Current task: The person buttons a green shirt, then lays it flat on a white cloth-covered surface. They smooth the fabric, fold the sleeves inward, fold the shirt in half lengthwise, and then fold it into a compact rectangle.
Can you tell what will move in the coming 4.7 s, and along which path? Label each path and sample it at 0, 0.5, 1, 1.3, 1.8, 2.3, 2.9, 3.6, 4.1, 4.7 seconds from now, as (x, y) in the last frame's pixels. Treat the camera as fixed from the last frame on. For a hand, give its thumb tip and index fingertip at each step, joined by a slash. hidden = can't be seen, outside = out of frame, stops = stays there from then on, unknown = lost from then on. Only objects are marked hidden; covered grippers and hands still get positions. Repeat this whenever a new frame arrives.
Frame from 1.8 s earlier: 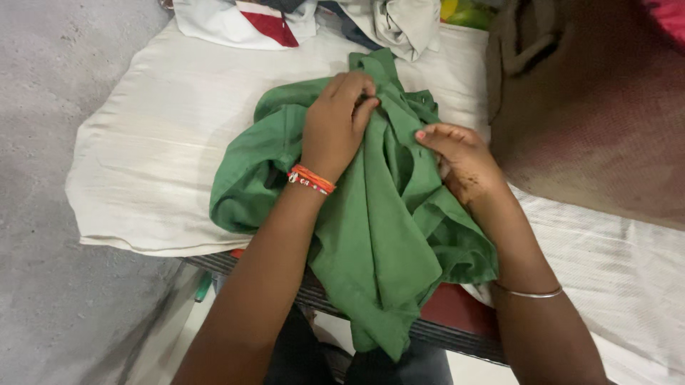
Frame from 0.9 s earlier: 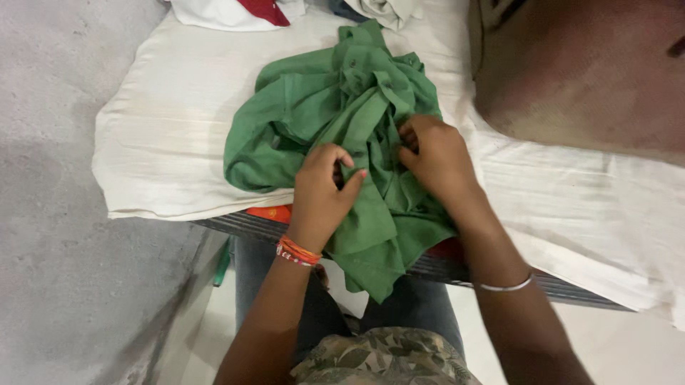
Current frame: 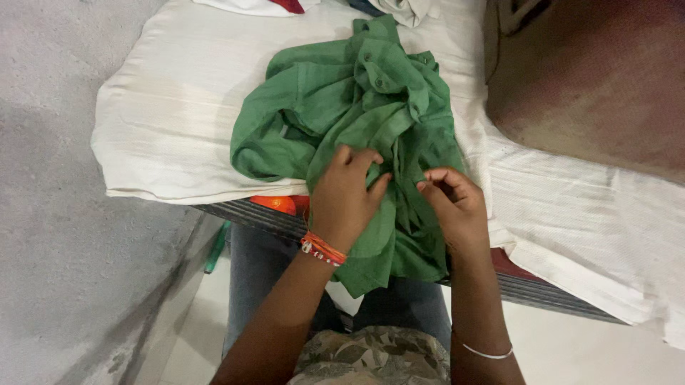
green button-up shirt: (353, 137) (360, 139) (360, 140) (359, 138) (358, 139) (356, 140) (358, 142) (354, 137) (357, 143) (358, 155)
left hand: (386, 181)/(376, 164) (402, 192)/(394, 187) (408, 197)/(400, 193) (408, 196)/(402, 194) (406, 196)/(402, 193) (407, 196)/(405, 193) (407, 192)/(402, 192) (411, 192)/(410, 192) (358, 179)/(360, 168) (319, 220)/(300, 176)
right hand: (422, 184)/(423, 178) (429, 191)/(432, 186) (418, 198)/(429, 194) (420, 198)/(429, 195) (429, 197)/(427, 195) (421, 202)/(423, 192) (408, 204)/(418, 194) (426, 195)/(425, 187) (380, 276)/(366, 222) (426, 284)/(407, 259)

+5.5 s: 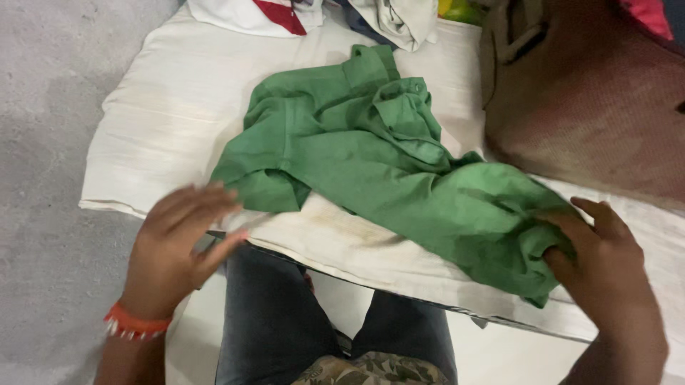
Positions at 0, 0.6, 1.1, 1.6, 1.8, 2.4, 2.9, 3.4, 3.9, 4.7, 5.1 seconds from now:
green button-up shirt: (375, 171) (382, 168) (400, 122) (358, 9) (339, 36) (305, 112) (313, 151) (322, 176) (331, 166) (327, 167) (334, 167)
left hand: (249, 237)/(238, 207) (196, 146)/(212, 145) (181, 44)/(270, 16) outside (196, 31)/(184, 20) (159, 173)/(161, 150) (115, 226)/(120, 197) (171, 291)/(153, 274) (253, 110)/(240, 82) (213, 120)/(191, 89) (322, 96)/(316, 67)
right hand: (556, 253)/(550, 213) (515, 258)/(517, 235) (647, 164)/(615, 132) unknown

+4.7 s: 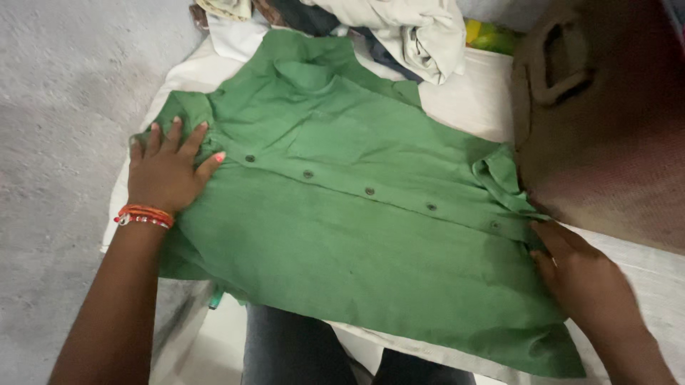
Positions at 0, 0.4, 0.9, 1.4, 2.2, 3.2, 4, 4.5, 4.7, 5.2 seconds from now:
green button-up shirt: (348, 209) (355, 208) (356, 204) (356, 204) (356, 204) (351, 209) (349, 205) (359, 205) (361, 204) (355, 204)
left hand: (227, 156)/(206, 122) (345, 132)/(339, 99) (308, 106)/(296, 78) (360, 141)/(354, 112) (294, 199)/(279, 154) (172, 218)/(157, 205) (346, 241)/(325, 193) stops
right hand: (533, 249)/(537, 223) (387, 183)/(395, 138) (458, 144)/(484, 123) (426, 160)/(436, 135) (479, 258)/(498, 213) (601, 335)/(597, 322) (545, 346)/(580, 327) (546, 353)/(575, 348) (546, 357)/(573, 357) outside

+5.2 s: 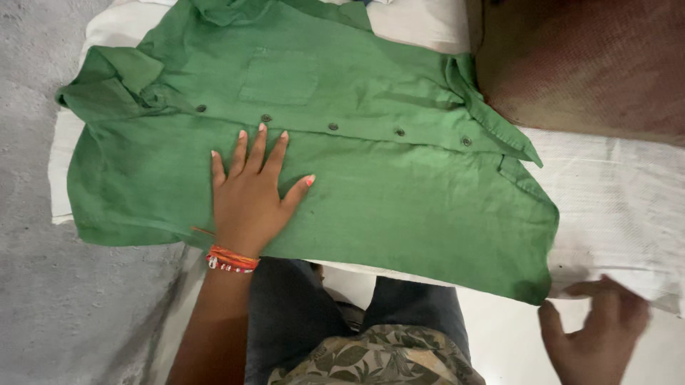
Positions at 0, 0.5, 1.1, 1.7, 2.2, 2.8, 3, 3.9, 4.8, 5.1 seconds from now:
left hand: (311, 180)/(282, 135) (313, 182)/(284, 133) (311, 177)/(281, 130) (310, 179)/(278, 132) (352, 181)/(345, 136) (252, 182)/(217, 135) (211, 173)/(167, 136) (296, 178)/(262, 128) (355, 141)/(337, 87) (361, 135)/(341, 80)
right hand: (550, 304)/(571, 293) (334, 212)/(344, 160) (409, 197)/(437, 154) (405, 200)/(436, 155) (354, 196)/(362, 152) (418, 214)/(440, 169) (421, 216)/(442, 171) (435, 238)/(460, 187) (365, 155)/(371, 108) (385, 167)/(397, 112)

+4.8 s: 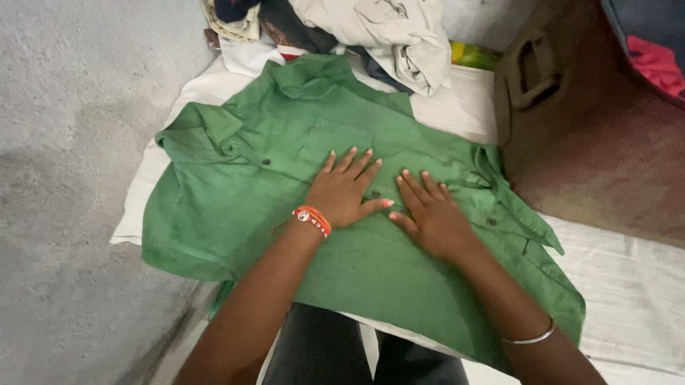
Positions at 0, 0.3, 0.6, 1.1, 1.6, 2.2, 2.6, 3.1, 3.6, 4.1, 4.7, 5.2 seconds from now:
green button-up shirt: (359, 214) (359, 214) (359, 214) (359, 214) (359, 214) (343, 213) (356, 195) (370, 154) (216, 71) (333, 206) (331, 226) (338, 228)
left hand: (388, 205)/(376, 160) (393, 201)/(380, 156) (371, 150)/(356, 117) (373, 145)/(353, 111) (316, 121)/(299, 95) (290, 102)/(270, 89) (255, 69)/(262, 67) outside (97, 156)/(116, 140) (145, 304)/(173, 292) (143, 331)/(175, 310) (207, 294)/(190, 273)
right hand: (393, 218)/(402, 180) (411, 231)/(424, 187) (397, 171)/(408, 141) (381, 159)/(395, 130) (431, 167)/(448, 142) (468, 177)/(466, 169) (488, 167)/(484, 162) (535, 83)/(514, 73) unknown

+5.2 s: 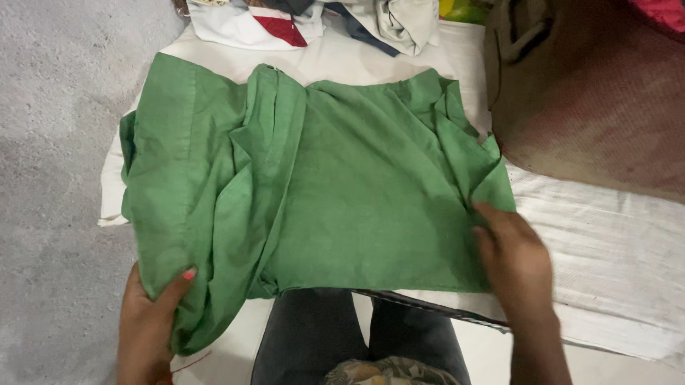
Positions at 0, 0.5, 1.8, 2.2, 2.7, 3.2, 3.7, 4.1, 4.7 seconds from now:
green button-up shirt: (319, 190) (338, 195) (333, 183) (348, 196) (359, 195) (355, 200) (361, 194) (337, 152) (336, 167)
left hand: (186, 272)/(168, 252) (186, 275)/(184, 249) (160, 266)/(161, 259) (60, 241)/(50, 237) outside (270, 123)/(218, 101) (216, 86)/(213, 85) outside (183, 124)/(143, 75)
right hand: (479, 233)/(486, 204) (563, 263)/(581, 241) (235, 105)/(219, 89) (337, 157)/(309, 162) (324, 168)/(300, 156) (403, 93)/(398, 71) (425, 87)/(426, 82) (451, 83)/(454, 77) (430, 104)/(443, 60)

